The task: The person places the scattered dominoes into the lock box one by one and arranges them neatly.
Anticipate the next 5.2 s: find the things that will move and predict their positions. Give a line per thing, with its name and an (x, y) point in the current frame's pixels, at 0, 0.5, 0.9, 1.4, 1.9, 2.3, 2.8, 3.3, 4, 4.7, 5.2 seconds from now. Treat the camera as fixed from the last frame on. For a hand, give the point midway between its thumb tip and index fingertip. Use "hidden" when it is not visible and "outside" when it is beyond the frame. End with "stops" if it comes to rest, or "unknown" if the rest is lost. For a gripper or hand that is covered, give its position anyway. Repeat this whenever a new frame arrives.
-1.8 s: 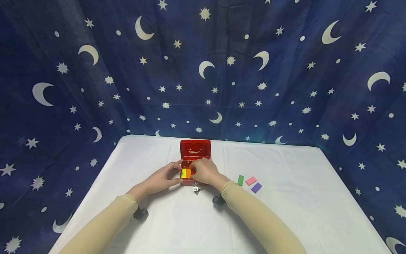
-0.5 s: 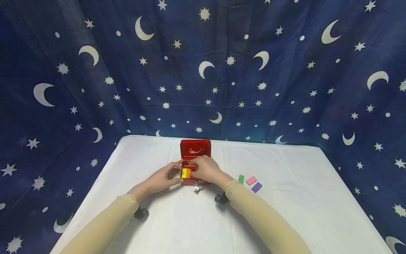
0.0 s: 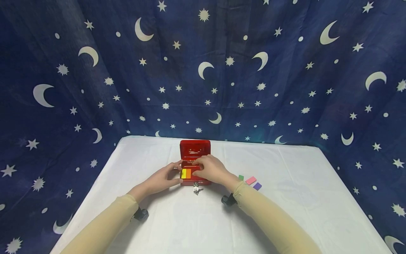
right hand: (194, 171) (209, 168) (224, 168) (242, 168) (256, 180) (258, 185) (261, 190) stops

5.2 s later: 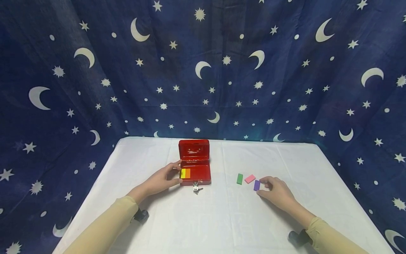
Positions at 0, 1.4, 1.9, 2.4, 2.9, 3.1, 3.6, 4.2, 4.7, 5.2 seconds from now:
purple domino: (257, 186) (257, 185) (257, 182) (251, 175) (243, 171) (238, 170) (226, 168) (216, 167) (205, 166) (197, 167)
right hand: (261, 188) (261, 189) (261, 185) (255, 178) (246, 174) (242, 172) (230, 171) (219, 170) (207, 168) (200, 169)

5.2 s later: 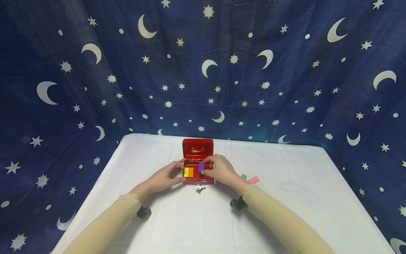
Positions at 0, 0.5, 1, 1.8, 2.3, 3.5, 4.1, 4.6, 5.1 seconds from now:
right hand: (204, 169) (200, 169) (199, 172) (199, 173) (199, 173) (199, 174) (204, 170) (213, 167) (226, 163)

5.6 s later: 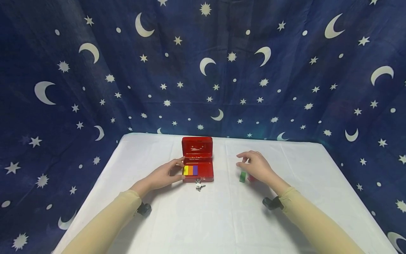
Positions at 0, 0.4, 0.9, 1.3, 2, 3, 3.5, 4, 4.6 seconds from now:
right hand: (239, 161) (243, 163) (247, 168) (253, 174) (260, 177) (257, 181) stops

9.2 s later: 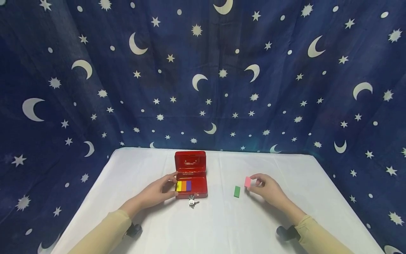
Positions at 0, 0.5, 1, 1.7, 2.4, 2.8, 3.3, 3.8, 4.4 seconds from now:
pink domino: (247, 182) (240, 180) (230, 180) (214, 181) (207, 179) (202, 180) (197, 180) (193, 182) (193, 183)
right hand: (251, 185) (243, 183) (233, 183) (217, 184) (209, 182) (203, 182) (199, 182) (196, 185) (196, 185)

